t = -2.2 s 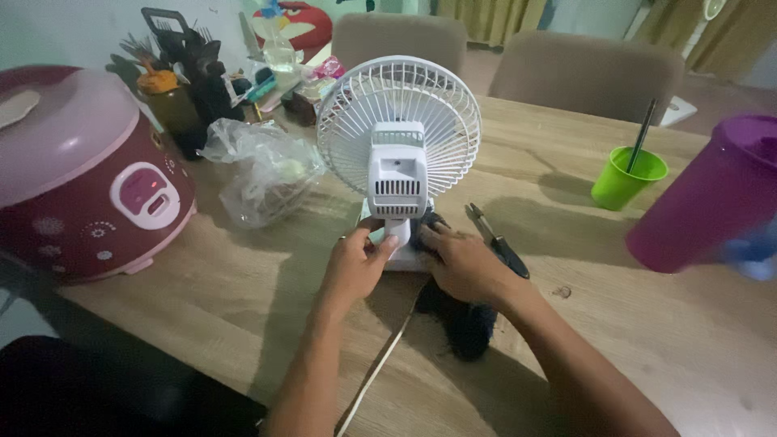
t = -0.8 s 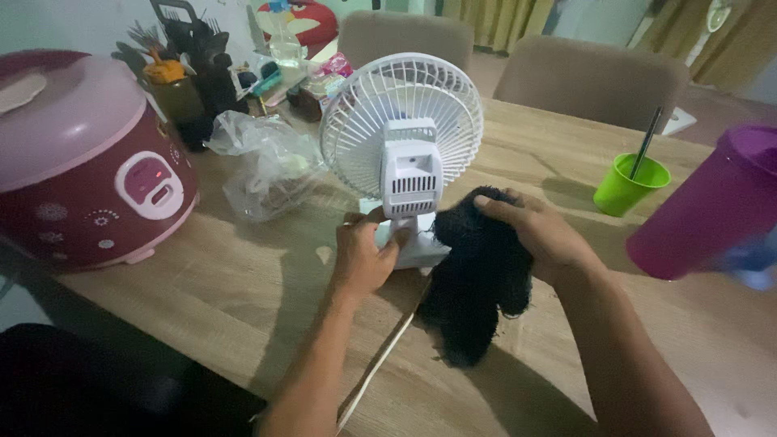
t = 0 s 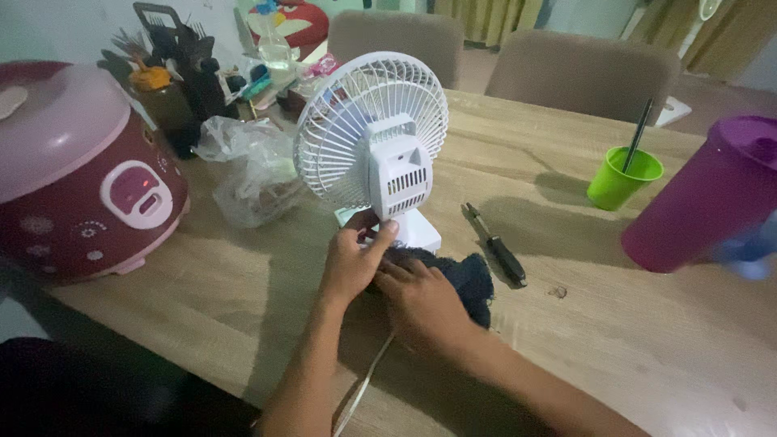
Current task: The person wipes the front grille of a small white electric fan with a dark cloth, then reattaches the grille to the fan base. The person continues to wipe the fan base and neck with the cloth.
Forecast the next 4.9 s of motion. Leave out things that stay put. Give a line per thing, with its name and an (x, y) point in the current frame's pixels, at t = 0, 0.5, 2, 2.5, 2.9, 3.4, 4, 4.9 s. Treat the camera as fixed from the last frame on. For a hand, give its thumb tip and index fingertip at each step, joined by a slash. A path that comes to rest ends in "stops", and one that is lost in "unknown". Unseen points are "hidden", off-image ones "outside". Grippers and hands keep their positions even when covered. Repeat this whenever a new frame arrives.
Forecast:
dark cloth: (459, 282) (457, 292) (455, 308) (449, 315) (449, 320) (458, 279) (449, 317) (450, 324)
left hand: (392, 226)/(388, 215) (411, 227)/(394, 217) (393, 230)/(376, 219) (380, 229)/(366, 220) (374, 229)/(363, 210) (373, 227)/(362, 208) (371, 226)/(361, 204) (361, 227)/(349, 218)
right hand: (401, 307)/(382, 279) (451, 222)/(448, 200) (434, 260)/(428, 242) (414, 250)/(408, 234) (413, 269)/(398, 252) (384, 292)/(371, 275) (428, 252)/(426, 244) (409, 264)/(396, 247)

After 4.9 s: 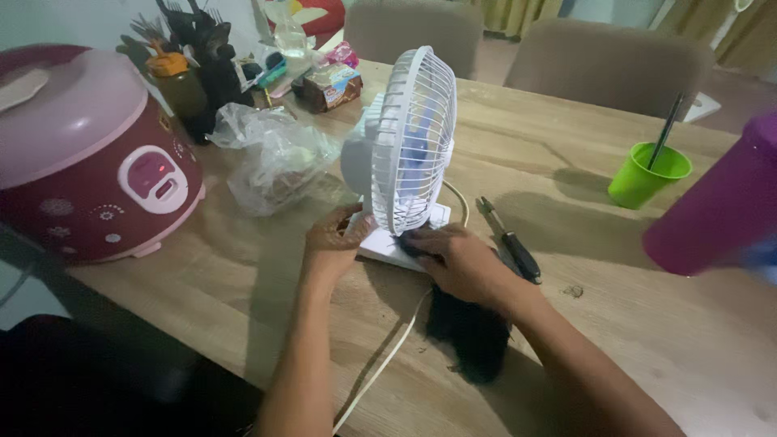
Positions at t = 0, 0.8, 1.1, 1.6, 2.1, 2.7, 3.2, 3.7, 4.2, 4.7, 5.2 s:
small white electric fan: (396, 160) (414, 156) (388, 151) (367, 151) (360, 152) stops
dark cloth: (464, 322) (466, 327) (474, 317) (469, 307) (465, 312) (490, 286) (469, 295) (470, 292) (465, 300) (459, 313) (467, 304)
left hand: (376, 219)/(363, 210) (408, 223)/(374, 208) (400, 219)/(378, 211) (391, 206)/(372, 192) (388, 202)/(369, 185) (388, 201)/(371, 187) (387, 202)/(368, 187) (386, 201)/(369, 188) (387, 202)/(368, 184) (387, 205)/(366, 182) (384, 206)/(366, 189)
right hand: (424, 258)/(410, 241) (426, 270)/(422, 237) (441, 265)/(427, 230) (459, 238)/(468, 215) (441, 255)/(445, 230) (419, 290)/(412, 261) (480, 227)/(488, 215) (483, 216)/(481, 213) (468, 219)/(474, 208) (452, 238)/(457, 218) (465, 234)/(471, 214)

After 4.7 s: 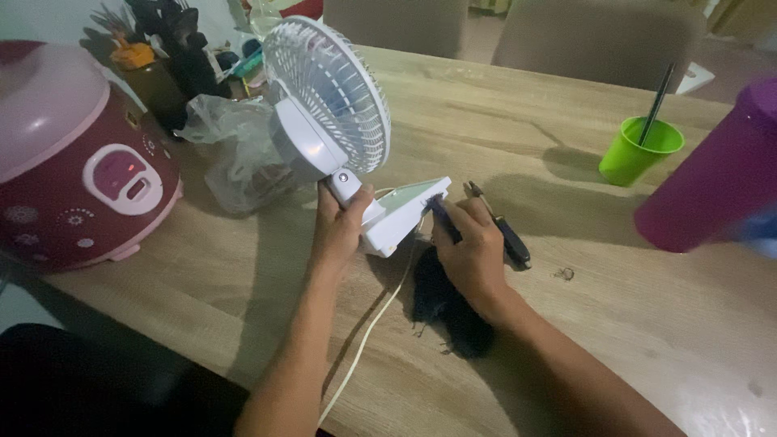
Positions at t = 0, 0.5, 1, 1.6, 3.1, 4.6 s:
right hand: (435, 221)/(440, 201) (450, 217)/(454, 195) (445, 216)/(448, 193) (454, 215)/(462, 194) (423, 248)/(411, 224) (430, 235)/(433, 210)

